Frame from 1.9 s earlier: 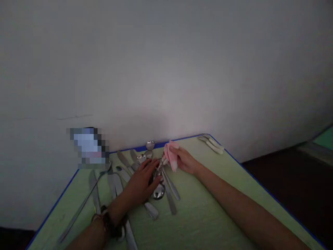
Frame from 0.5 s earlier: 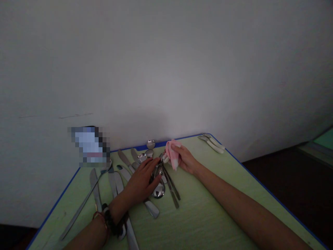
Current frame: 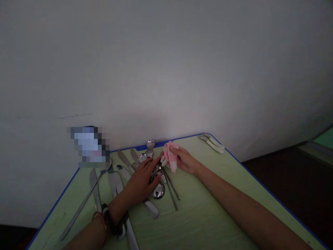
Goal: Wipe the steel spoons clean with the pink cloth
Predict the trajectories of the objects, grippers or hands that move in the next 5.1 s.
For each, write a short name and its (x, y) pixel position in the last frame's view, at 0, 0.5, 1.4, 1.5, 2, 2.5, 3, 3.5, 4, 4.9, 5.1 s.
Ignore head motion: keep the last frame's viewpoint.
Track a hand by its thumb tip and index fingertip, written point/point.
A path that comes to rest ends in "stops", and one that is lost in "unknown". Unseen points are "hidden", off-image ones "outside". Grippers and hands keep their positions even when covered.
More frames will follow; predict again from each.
left hand: (159, 175)/(161, 157) (159, 175)/(161, 163) (159, 175)/(161, 168) (159, 175)/(161, 168) (159, 175)/(161, 169) (159, 175)/(161, 170) (159, 175)/(161, 170) (159, 175)/(161, 170) (157, 173)/(159, 174) (157, 171)/(158, 173) (158, 173)/(157, 176)
right hand: (169, 147)/(166, 147) (173, 141)/(167, 145) (171, 142)/(166, 144) (171, 143)/(166, 145) (169, 144)/(166, 147) (168, 145)/(165, 148) (168, 146)/(165, 147) (168, 145)/(165, 147) (175, 139)/(165, 147) (168, 149)/(166, 147) (171, 144)/(169, 148)

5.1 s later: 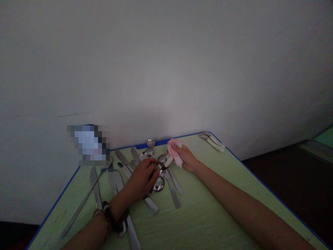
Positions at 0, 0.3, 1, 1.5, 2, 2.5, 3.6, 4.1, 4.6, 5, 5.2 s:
left hand: (158, 171)/(157, 175) (155, 169)/(156, 173) (155, 166)/(156, 171) (160, 173)/(157, 175) (157, 169)/(157, 171) (162, 177)/(160, 175) (162, 176)/(159, 178) (162, 176)/(159, 178) (161, 174)/(159, 178) stops
right hand: (171, 142)/(169, 146) (168, 149)/(167, 145) (170, 151)/(166, 147) (174, 141)/(171, 141) (173, 140)/(169, 143) (170, 142)/(164, 148) stops

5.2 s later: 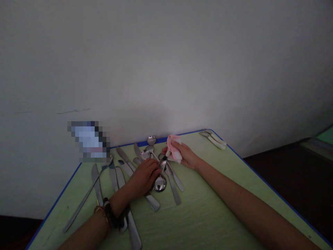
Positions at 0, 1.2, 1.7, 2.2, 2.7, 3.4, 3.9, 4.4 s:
pink and white cloth: (174, 148) (174, 148) (172, 151) (174, 152) (171, 152) (165, 148) (169, 145) (167, 158)
white-handled steel fork: (167, 155) (168, 155) (167, 155) (169, 154) (167, 154) (159, 149) (158, 148) (163, 156)
left hand: (161, 169)/(159, 174) (160, 171)/(162, 169) (161, 172)/(166, 171) (161, 172)/(165, 171) (162, 171)/(163, 171) (150, 157)/(150, 169) (149, 155)/(147, 166) (152, 157)/(151, 167)
right hand: (171, 140)/(166, 145) (170, 140)/(167, 147) (167, 146)/(164, 151) (169, 148)/(166, 147) (172, 145)/(164, 149) (168, 149)/(166, 145) (177, 135)/(170, 137) (169, 156)/(163, 150)

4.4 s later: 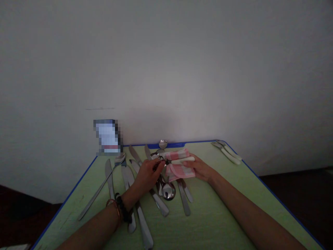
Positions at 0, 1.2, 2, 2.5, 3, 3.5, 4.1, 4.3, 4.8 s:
pink and white cloth: (180, 165) (178, 176) (179, 179) (175, 168) (182, 157) (181, 158) (177, 154) (175, 154) (174, 162)
white-handled steel fork: (175, 162) (173, 168) (171, 171) (168, 161) (176, 160) (177, 160) (176, 154) (175, 153) (178, 156)
left hand: (164, 161)/(162, 171) (165, 162)/(162, 174) (167, 163)/(161, 177) (159, 157)/(157, 169) (166, 164)/(162, 175) (169, 167)/(165, 173) (169, 170)/(165, 176) (168, 169)/(163, 177) (170, 172)/(165, 181)
right hand: (183, 164)/(176, 156) (175, 168)/(169, 161) (178, 172)/(176, 171) (180, 164)/(177, 156) (187, 147)/(185, 145) (184, 149)/(182, 147) (187, 148)/(180, 148) (186, 157)/(180, 150) (176, 166)/(176, 169)

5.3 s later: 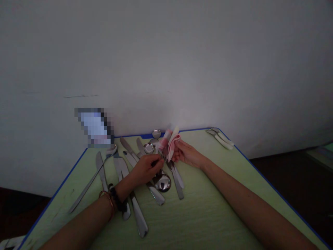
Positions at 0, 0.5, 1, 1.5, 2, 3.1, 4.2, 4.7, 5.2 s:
white-handled steel fork: (171, 142) (172, 144) (170, 144) (169, 145) (171, 147) (170, 151) (169, 155) stops
left hand: (163, 160)/(158, 170) (166, 163)/(162, 171) (164, 162)/(158, 170) (164, 162)/(158, 171) (164, 164)/(158, 171) (164, 165)/(158, 172) (164, 164)/(158, 171) (164, 162)/(159, 170) (167, 169)/(160, 171)
right hand: (174, 141)/(171, 146) (166, 156)/(168, 156) (166, 152)/(168, 157) (169, 150)/(169, 152) (168, 152)/(170, 153) (169, 149)/(169, 149) (172, 147)/(172, 149) (173, 146)/(172, 149) (173, 144)/(172, 147)

